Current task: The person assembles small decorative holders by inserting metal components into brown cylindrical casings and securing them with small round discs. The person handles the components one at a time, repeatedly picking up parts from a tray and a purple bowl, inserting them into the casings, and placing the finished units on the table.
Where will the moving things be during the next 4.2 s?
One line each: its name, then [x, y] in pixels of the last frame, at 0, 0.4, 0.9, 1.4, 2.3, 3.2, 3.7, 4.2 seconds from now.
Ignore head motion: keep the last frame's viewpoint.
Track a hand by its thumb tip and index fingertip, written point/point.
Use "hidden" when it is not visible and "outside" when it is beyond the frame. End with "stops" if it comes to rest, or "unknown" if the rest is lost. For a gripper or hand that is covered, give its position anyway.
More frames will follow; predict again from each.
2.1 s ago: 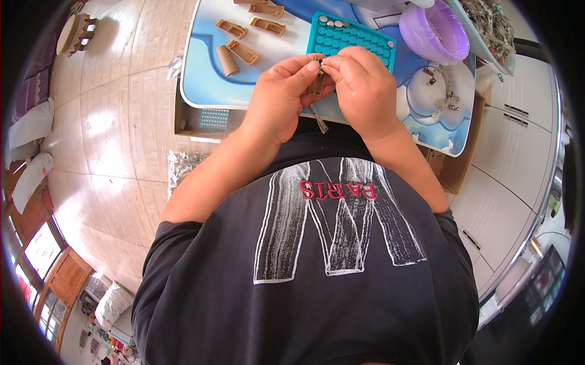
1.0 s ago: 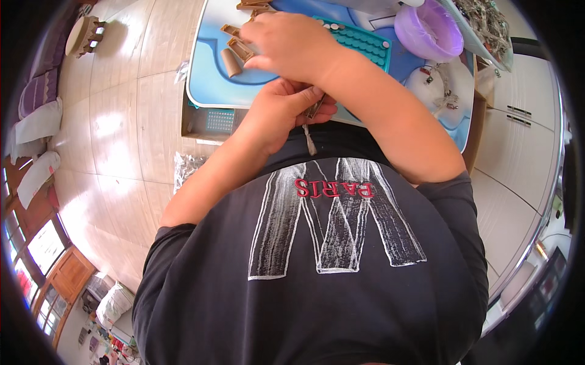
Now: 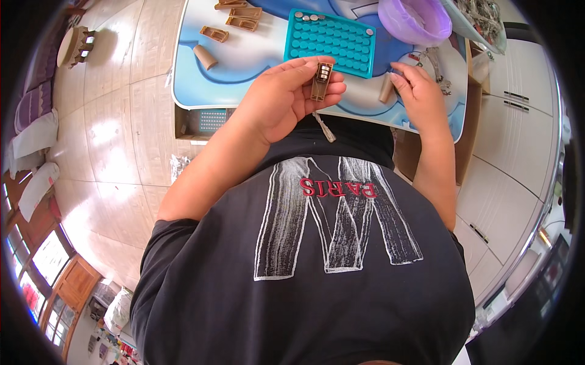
brown cork-shaped casing with batteries and wire: [321, 82] [329, 83] [325, 84] [326, 84] [350, 81] [352, 81] [335, 88] [332, 90]
brown plastic casing half: [387, 88] [388, 85] [333, 83] [332, 84] [351, 78] [352, 78] [338, 89] [335, 89]
left hand: [310, 60]/[331, 63] [318, 62]/[338, 64] [317, 63]/[341, 68] [316, 64]/[341, 69] [341, 94]/[335, 80] [343, 86]/[334, 70] [331, 73]/[347, 75] [331, 74]/[345, 78]
right hand: [393, 79]/[396, 67] [378, 101]/[394, 71] [323, 109]/[342, 64] [324, 108]/[340, 63] [368, 76]/[361, 65] [372, 78]/[358, 66] [412, 24]/[408, 17] [414, 24]/[406, 21]

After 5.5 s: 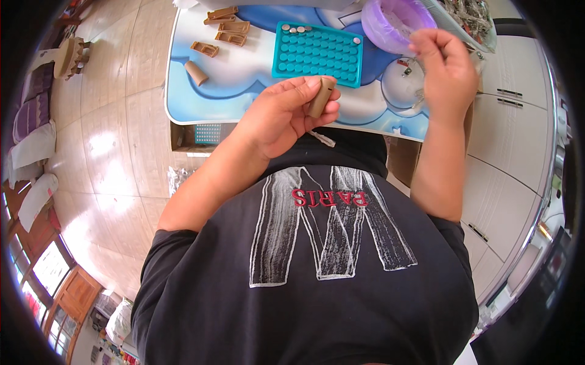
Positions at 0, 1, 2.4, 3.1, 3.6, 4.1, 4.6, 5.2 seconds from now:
brown cork-shaped casing with batteries and wire: [319, 97] [319, 99] [463, 153] hidden hidden hidden hidden hidden
brown plastic casing half: [322, 97] [322, 99] [464, 152] hidden hidden hidden hidden hidden
brown plastic casing half: [231, 38] [231, 38] [235, 28] [227, 29] [257, 69] [287, 85] [296, 88] [317, 104]
left hand: [311, 78]/[333, 82] [316, 79]/[332, 95] [233, 49]/[245, 32] [212, 27]/[224, 10] [246, 37]/[268, 53] [285, 54]/[295, 70] [297, 62]/[304, 76] [327, 80]/[335, 91]
right hand: [413, 37]/[415, 34] [339, 100]/[347, 93] [478, 143]/[462, 141] [439, 105]/[443, 100] [466, 93]/[469, 94] [455, 90]/[457, 85] [434, 76]/[439, 62] [439, 76]/[447, 65]

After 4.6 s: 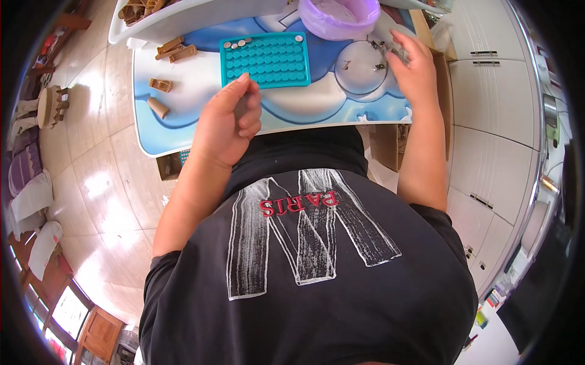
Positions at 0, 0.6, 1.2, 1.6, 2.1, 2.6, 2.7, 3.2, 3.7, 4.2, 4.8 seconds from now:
brown plastic casing half: [241, 103] [264, 113] hidden hidden hidden [251, 110] [250, 112] [243, 110] [244, 111] [242, 112] [251, 114]
LED module with bundled silver wire: hidden hidden [377, 76] [378, 73] [341, 107] [289, 114] [288, 115] [277, 126] [276, 128] [287, 115] [268, 135]
left hand: [241, 77]/[252, 87] [272, 86]/[284, 95] [378, 67]/[369, 58] [375, 75]/[371, 79] [331, 89]/[332, 96] [275, 99]/[280, 109] [277, 103]/[279, 112] [273, 97]/[283, 101] [273, 96]/[289, 102] [238, 81]/[262, 87] [244, 81]/[271, 83]
right hand: [392, 53]/[393, 36] [396, 51]/[403, 38] [403, 59]/[409, 43] [401, 64]/[407, 48] [349, 101]/[346, 64] [301, 96]/[291, 60] [299, 96]/[288, 60] [291, 102]/[281, 68] [293, 92]/[290, 85] [291, 89]/[296, 85] [268, 97]/[274, 93]

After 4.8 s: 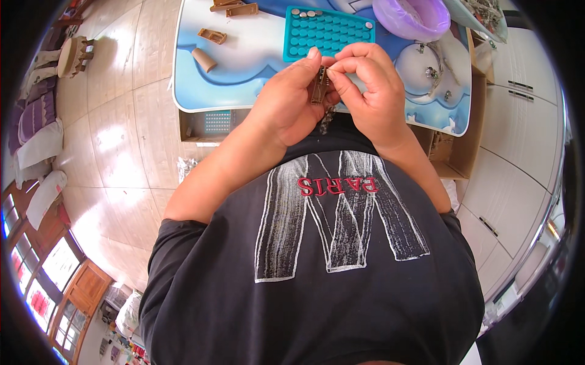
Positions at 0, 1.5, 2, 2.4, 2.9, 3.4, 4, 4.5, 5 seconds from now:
brown plastic casing half: [318, 85] [314, 68] [312, 80] [314, 82] [294, 71] [291, 66] stops
LED module with bundled silver wire: [327, 111] [326, 109] [312, 112] [313, 114] [301, 105] stops
silver button cell battery: [318, 14] [318, 14] [318, 14] [318, 14] [322, 12] [294, 47] [293, 54] [292, 55] hidden
silver button cell battery: [311, 14] [311, 14] [311, 14] [311, 14] [311, 14] [311, 14] [311, 14] [300, 39] [288, 53]
left hand: [310, 51]/[338, 61] [301, 49]/[314, 43] [306, 61]/[320, 57] [309, 66]/[323, 62] [285, 57]/[298, 51] [281, 52]/[294, 50] stops
right hand: [334, 73]/[343, 71] [320, 92]/[325, 80] [325, 81]/[327, 72] [326, 73]/[331, 66] [329, 12]/[326, 4] [307, 48]/[311, 41] [313, 37]/[314, 29] [310, 42]/[314, 35] [298, 58]/[301, 52]

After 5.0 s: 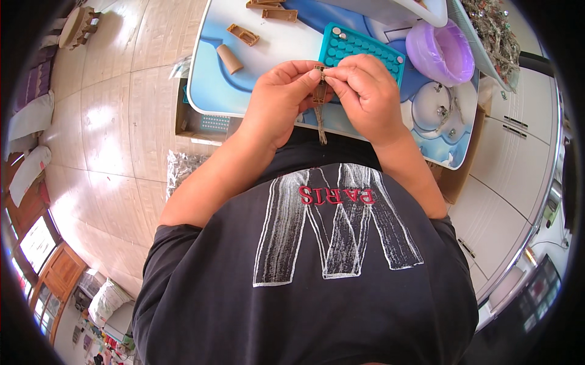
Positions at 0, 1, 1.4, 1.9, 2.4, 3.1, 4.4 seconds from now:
brown plastic casing half: [320, 85] [320, 84] [320, 86] [321, 85] [320, 85] [313, 88] [348, 103]
brown plastic casing half: [280, 15] [280, 15] [280, 15] [280, 15] [280, 15] [280, 15] [409, 113]
LED module with bundled silver wire: [320, 123] [320, 123] [318, 124] [318, 125] [318, 126] [310, 126] [343, 136]
silver button cell battery: [343, 36] [336, 63] [325, 71] [331, 68] [326, 71] hidden hidden
left hand: [317, 69]/[324, 68] [315, 68]/[325, 70] [316, 70]/[327, 70] [316, 69]/[327, 69] [316, 70]/[326, 70] [313, 70]/[320, 69] [354, 88]/[360, 83]
right hand: [331, 80]/[335, 74] [340, 65]/[350, 62] [332, 74]/[340, 70] [334, 72]/[343, 68] [332, 74]/[341, 71] [326, 77]/[328, 70] [421, 101]/[417, 107]

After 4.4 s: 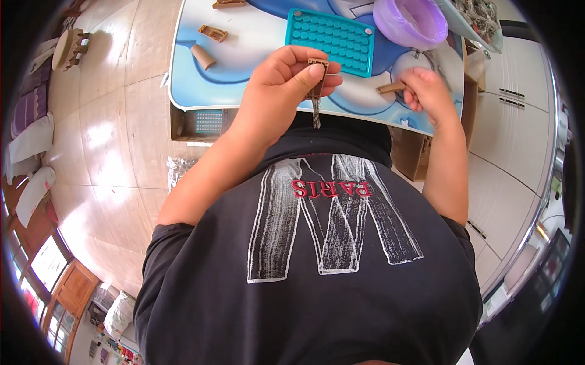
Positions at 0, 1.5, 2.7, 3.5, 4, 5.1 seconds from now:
brown plastic casing half: [315, 78] [334, 89] [327, 83] [342, 88] [356, 83] [334, 88]
brown plastic casing half: [391, 88] [366, 81] [335, 84] [344, 86] [357, 81] [337, 86]
LED module with bundled silver wire: [315, 111] [323, 134] [319, 122] hidden hidden [315, 126]
left hand: [317, 63]/[326, 58] [328, 65]/[353, 70] [321, 63]/[341, 64] [343, 97]/[338, 58] [344, 90]/[340, 80] [337, 72]/[349, 71]
right hand: [402, 73]/[400, 81] [353, 105]/[369, 54] [335, 106]/[343, 63] [348, 88]/[352, 68] [370, 79]/[363, 68] [421, 5]/[415, 1]

